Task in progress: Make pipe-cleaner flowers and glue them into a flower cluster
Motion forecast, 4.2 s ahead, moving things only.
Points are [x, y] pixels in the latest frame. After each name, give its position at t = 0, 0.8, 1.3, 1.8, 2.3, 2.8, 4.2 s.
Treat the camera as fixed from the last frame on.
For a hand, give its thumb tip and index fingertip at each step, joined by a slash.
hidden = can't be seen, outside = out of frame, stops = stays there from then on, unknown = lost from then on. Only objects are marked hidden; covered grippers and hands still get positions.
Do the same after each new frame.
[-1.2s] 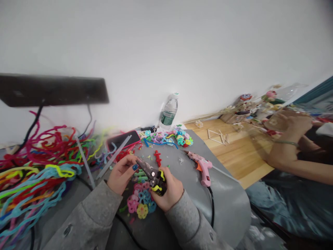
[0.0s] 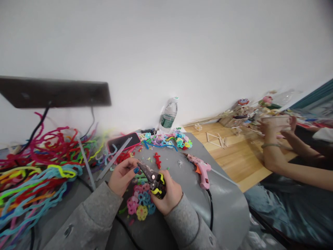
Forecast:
black and yellow wire cutters: [156, 183] [156, 183] [159, 182] [174, 178] [169, 178] stops
left hand: [138, 169]/[137, 169] [139, 170]/[136, 170] [139, 170]/[136, 172] [142, 171]/[136, 170] [141, 167]/[138, 166] [141, 169]/[140, 167] [140, 163]/[137, 162]
right hand: [154, 191]/[156, 179] [155, 192]/[156, 180] [157, 192]/[158, 178] [171, 189]/[171, 177] [167, 189]/[167, 178] stops

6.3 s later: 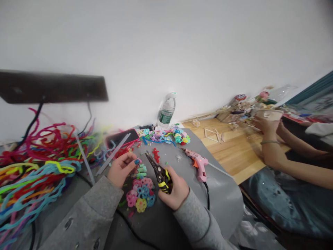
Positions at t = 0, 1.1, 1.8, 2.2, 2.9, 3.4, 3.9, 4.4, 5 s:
black and yellow wire cutters: [163, 178] [166, 175] [166, 176] [166, 176] [160, 181] [156, 181] [156, 181] [164, 178] [162, 179]
right hand: [162, 190]/[161, 178] [164, 187]/[164, 177] [164, 188]/[164, 178] [164, 189]/[164, 178] [159, 195]/[157, 178] [155, 195]/[154, 179] [156, 194]/[155, 180] [161, 190]/[160, 178] [160, 193]/[159, 179]

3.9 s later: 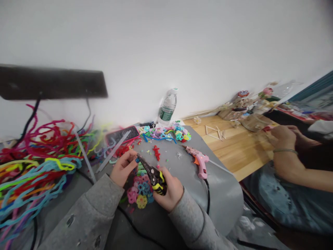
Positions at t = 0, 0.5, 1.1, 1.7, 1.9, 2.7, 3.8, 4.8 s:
black and yellow wire cutters: [156, 178] [165, 175] [163, 177] stops
right hand: [156, 191]/[155, 178] [161, 187]/[161, 175] [161, 190]/[159, 177] [160, 189]/[159, 176] [159, 189]/[159, 176] [160, 189]/[159, 176] [164, 190]/[162, 176] [164, 191]/[161, 175]

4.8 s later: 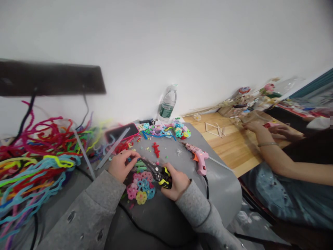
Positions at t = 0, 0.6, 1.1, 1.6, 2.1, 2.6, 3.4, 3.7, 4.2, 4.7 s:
black and yellow wire cutters: [163, 175] [163, 175] [165, 173] [164, 175] [164, 175] [164, 175] [173, 164] [170, 161] [173, 159] [173, 159]
tiny pink pipe-cleaner piece: [139, 156] [140, 156] [140, 155] [140, 155] [140, 156] [140, 156] [137, 152] [138, 154] [147, 163] [148, 164]
left hand: [137, 158]/[139, 158] [136, 157]/[139, 157] [137, 156]/[140, 157] [137, 157]/[139, 158] [138, 157]/[140, 159] [139, 158]/[140, 159] [139, 155]/[137, 156] [140, 157]/[138, 157] [145, 164]/[144, 165] [145, 164]/[146, 162]
right hand: [163, 187]/[161, 171] [164, 187]/[161, 171] [164, 185]/[162, 171] [164, 187]/[161, 171] [165, 187]/[162, 173] [165, 185]/[163, 174] [167, 169]/[175, 159] [167, 165]/[173, 153] [151, 163]/[150, 163] [153, 163]/[152, 165]

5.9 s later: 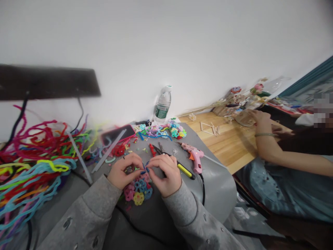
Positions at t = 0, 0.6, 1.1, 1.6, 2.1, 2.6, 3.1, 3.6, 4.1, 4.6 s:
left hand: [143, 170]/[142, 170] [142, 167]/[142, 168] [143, 169]/[143, 171] [141, 167]/[141, 169] [140, 167]/[142, 169] [136, 162]/[138, 163] [133, 160]/[134, 161] [132, 163]/[134, 163] [137, 167]/[139, 168] [133, 158]/[135, 159]
right hand: [150, 167]/[147, 169] [152, 167]/[148, 167] [152, 169]/[150, 173] [151, 170]/[148, 171] [150, 168]/[148, 169] [150, 167]/[149, 169] [144, 169]/[145, 171] [146, 170]/[144, 171] [148, 169]/[144, 168] [148, 161]/[143, 159]

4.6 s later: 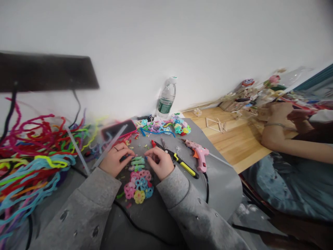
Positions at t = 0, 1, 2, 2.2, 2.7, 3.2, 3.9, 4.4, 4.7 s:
pink hot glue gun: [199, 151] [199, 151] [202, 151] [210, 149] [179, 150] [160, 156] [161, 156] [179, 150] [193, 145]
left hand: [133, 155]/[135, 156] [131, 152]/[136, 152] [132, 153]/[133, 154] [130, 151]/[131, 151] stops
right hand: [149, 158]/[144, 156] [157, 153]/[154, 151] [200, 159]/[200, 161] [205, 158]/[205, 158] [179, 160]/[171, 166] [158, 165]/[158, 174] [157, 167]/[160, 174] unknown

